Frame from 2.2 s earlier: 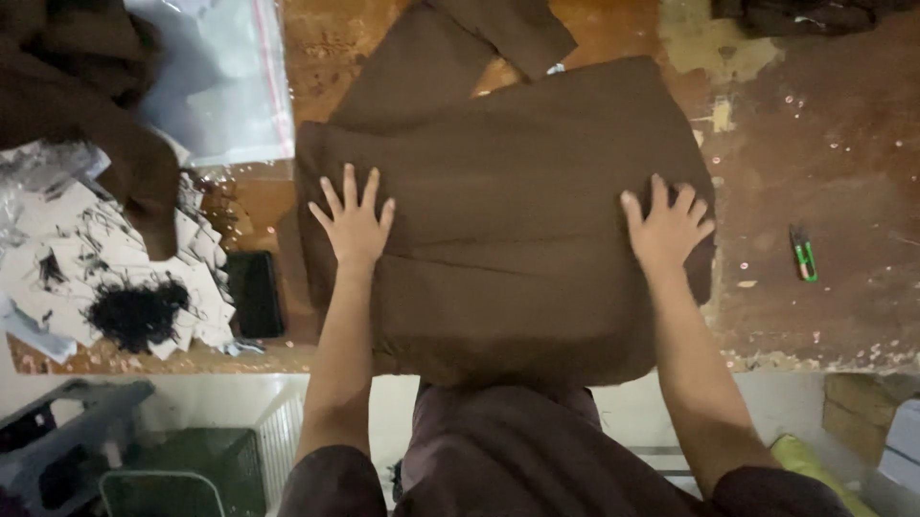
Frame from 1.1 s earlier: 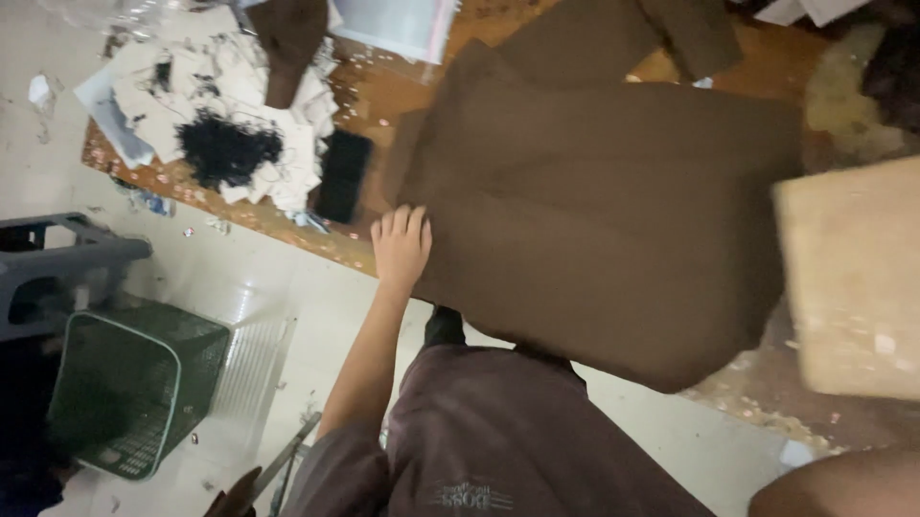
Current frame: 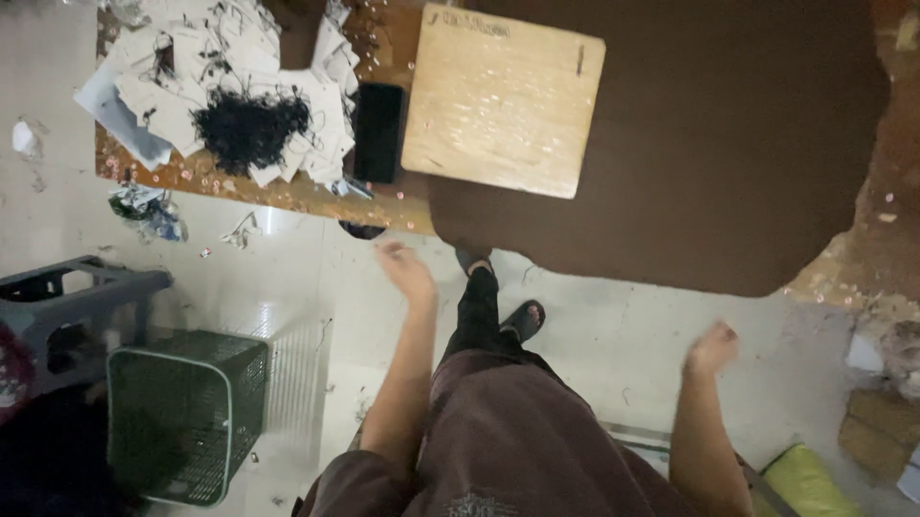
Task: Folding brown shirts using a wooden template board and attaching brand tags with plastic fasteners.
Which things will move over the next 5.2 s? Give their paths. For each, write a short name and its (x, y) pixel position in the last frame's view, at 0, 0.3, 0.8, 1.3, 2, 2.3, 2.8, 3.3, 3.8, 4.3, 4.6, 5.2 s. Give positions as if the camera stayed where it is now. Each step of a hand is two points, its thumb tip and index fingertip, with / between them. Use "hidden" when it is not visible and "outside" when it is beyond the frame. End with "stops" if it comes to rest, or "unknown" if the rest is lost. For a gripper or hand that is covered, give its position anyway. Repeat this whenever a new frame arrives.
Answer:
brown shirt: (668, 136) (664, 170) (685, 133) (687, 88) (741, 50) (753, 29) (696, 55) (662, 98) (650, 93) (645, 70) (638, 119) (672, 123)
left hand: (409, 243)/(394, 233) (480, 277)/(469, 259) (484, 101)/(452, 56) (493, 175)/(469, 157) (597, 25)/outside (574, 104)/(569, 90) outside (520, 105)/(517, 77) (510, 94)/(508, 101) (565, 89)/(570, 101) (526, 118)/(513, 100) (618, 148)/(614, 116)
right hand: (722, 318)/(726, 325) (706, 293)/(680, 273) (808, 195)/(818, 202) (658, 191)/(677, 181) (637, 7)/outside (828, 28)/(829, 5) outside (783, 134)/(792, 123) outside (676, 144)/(655, 125) (571, 28)/outside (794, 97)/(815, 70)

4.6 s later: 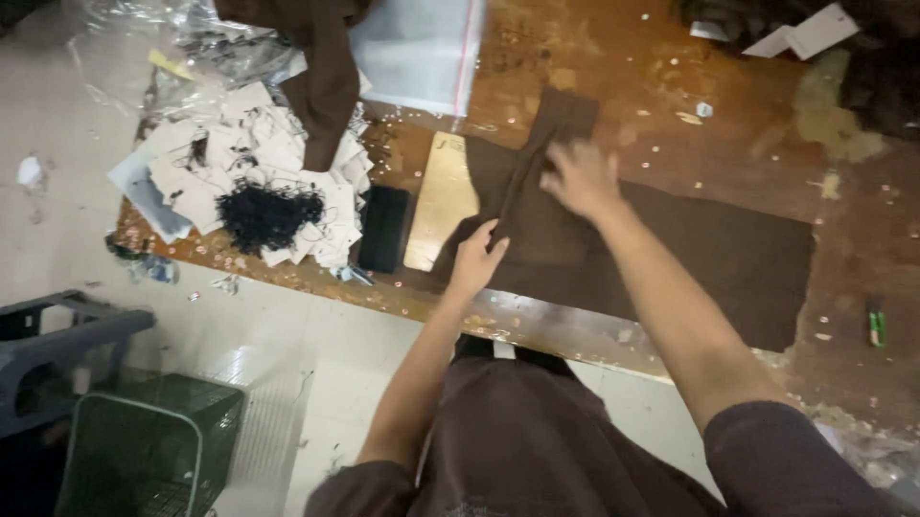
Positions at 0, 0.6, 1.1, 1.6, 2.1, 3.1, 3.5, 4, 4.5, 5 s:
brown shirt: (604, 251) (635, 250) (632, 252) (599, 246) (542, 214) (521, 240) (533, 238) (533, 231) (529, 229) (511, 223)
wooden template board: (440, 201) (440, 201) (440, 201) (440, 201) (440, 201) (595, 307) (592, 291) (668, 284) (713, 230) (713, 230)
left hand: (509, 241)/(499, 220) (588, 265)/(586, 239) (752, 347)/(776, 316) (679, 329)/(652, 325) (526, 279)/(508, 257) (502, 342)/(506, 333) (519, 323)/(501, 316) (500, 312)/(489, 306) (407, 220)/(375, 197) (393, 219)/(365, 183)
right hand: (551, 171)/(562, 145) (734, 239)/(751, 217) (788, 231)/(789, 229) (746, 294)/(722, 273) (520, 208)/(513, 202) (592, 195)/(580, 192) (634, 260)/(631, 258) (753, 319)/(752, 320) (530, 244)/(538, 211) (323, 147)/(329, 137)

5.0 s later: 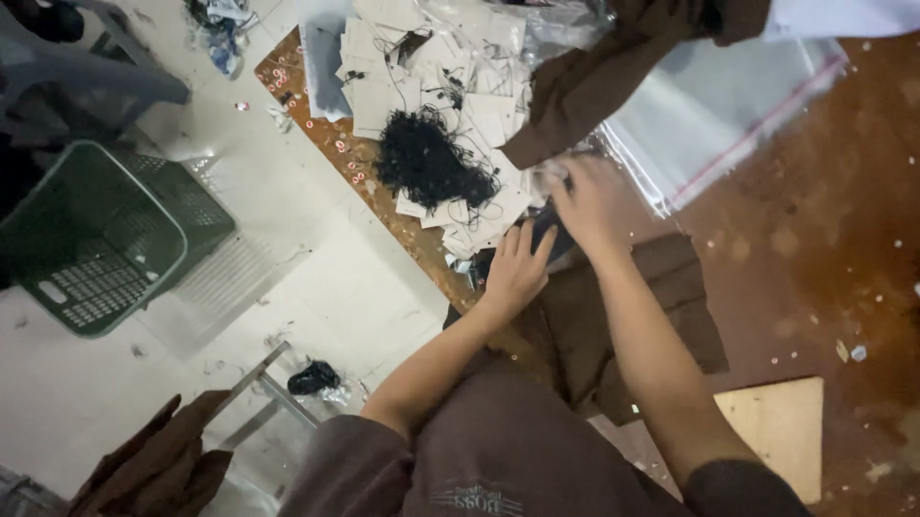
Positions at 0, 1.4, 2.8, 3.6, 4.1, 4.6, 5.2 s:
white brand tag: hidden (544, 116) (656, 399) (644, 425) (637, 442) (649, 440) (646, 429)
left hand: (544, 264)/(553, 224) (464, 256)/(463, 247) (655, 444)/(660, 440) (659, 410)/(656, 382) (656, 441)/(677, 429) (662, 455)/(688, 445) (659, 442)/(677, 429)
right hand: (550, 171)/(561, 163) (571, 110)/(573, 117) (638, 396)/(634, 391) (649, 442)/(651, 436) (649, 435)/(651, 431) (658, 429)/(659, 422) (649, 418)/(650, 412)

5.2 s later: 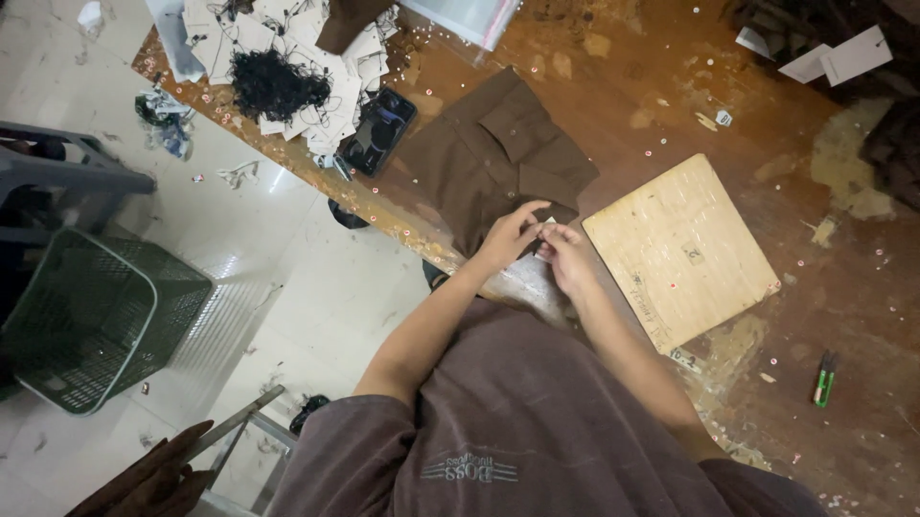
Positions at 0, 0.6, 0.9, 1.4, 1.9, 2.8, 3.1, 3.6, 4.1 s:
brown shirt: (497, 161) (501, 167) (528, 151) outside outside hidden hidden hidden hidden
brown shirt: (151, 481) (151, 481) (151, 481) (151, 481) (151, 481) (151, 481) (151, 481) outside outside
white brand tag: (546, 244) (543, 206) (540, 184) (619, 52) outside hidden hidden hidden hidden
left hand: (539, 228)/(548, 206) (505, 228)/(480, 202) (514, 215)/(505, 180) (524, 115)/(525, 83) (532, 117)/(530, 88) outside outside outside outside
right hand: (543, 230)/(543, 226) (545, 271)/(552, 265) (546, 193)/(553, 161) (565, 51)/(591, 15) outside (314, 512)/outside outside outside outside

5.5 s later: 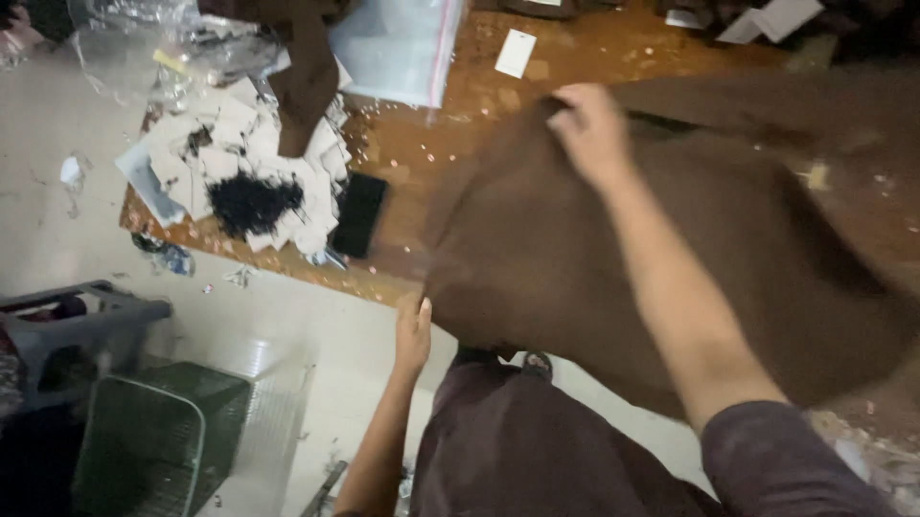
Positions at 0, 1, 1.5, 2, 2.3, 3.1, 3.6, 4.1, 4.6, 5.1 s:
brown shirt: (632, 258) (595, 223) (621, 221) (621, 221) (621, 221) (615, 252) (623, 222) (619, 189) (617, 191) (635, 176)
wooden template board: hidden hidden (909, 257) (527, 227) (468, 192) (454, 161) stops
left hand: (427, 301)/(410, 294) (615, 234)/(614, 209) (605, 225)/(605, 194) (394, 218)/(390, 204) (383, 219)/(371, 200) (419, 341)/(419, 329) (429, 188)/(415, 160) (385, 257)/(377, 253) (480, 224)/(483, 218) (477, 135)/(462, 142)
right hand: (560, 123)/(564, 97) (772, 262)/(796, 266) (787, 236)/(811, 236) (588, 215)/(600, 211) (517, 199)/(536, 187) (638, 389)/(629, 371) (677, 309)/(696, 302) (479, 309)/(500, 275) (623, 117)/(642, 81) (751, 196)/(752, 168)

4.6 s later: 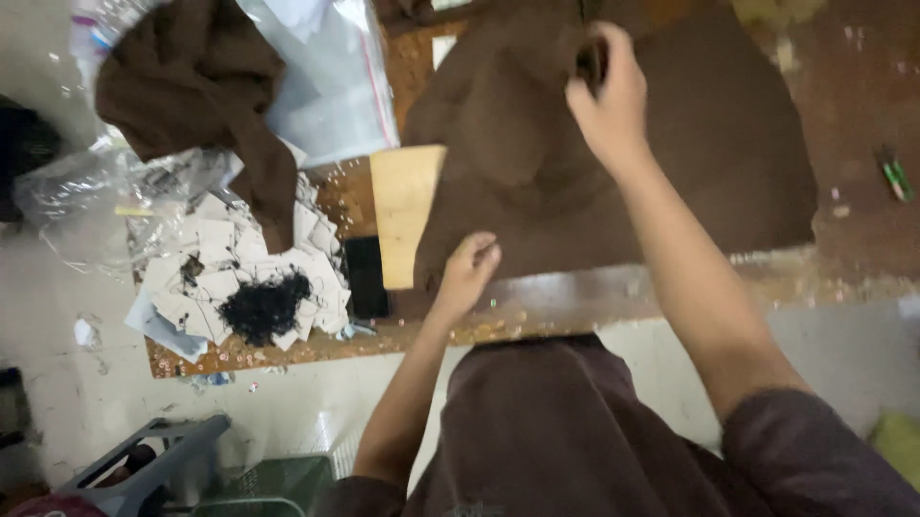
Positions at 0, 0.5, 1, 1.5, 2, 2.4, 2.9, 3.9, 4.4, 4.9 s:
brown shirt: (604, 158) (610, 129) (610, 143) (594, 190) (594, 192) (588, 207) (592, 194) (593, 199) (573, 206) (555, 224)
left hand: (487, 244)/(487, 236) (445, 156)/(434, 168) (439, 126)/(427, 135) (449, 208)/(442, 208) (438, 217)/(439, 213) (459, 234)/(461, 222) (520, 225)/(509, 199) (824, 239)/(790, 183) (686, 234)/(669, 245) (727, 265)/(657, 247)
right hand: (582, 92)/(588, 51) (733, 101)/(722, 73) (748, 93)/(743, 73) (615, 51)/(605, 6) (631, 280)/(634, 284) (488, 103)/(483, 62) (526, 144)/(520, 118) (758, 127)/(766, 105) (705, 123)/(696, 118) (688, 181)/(671, 183)

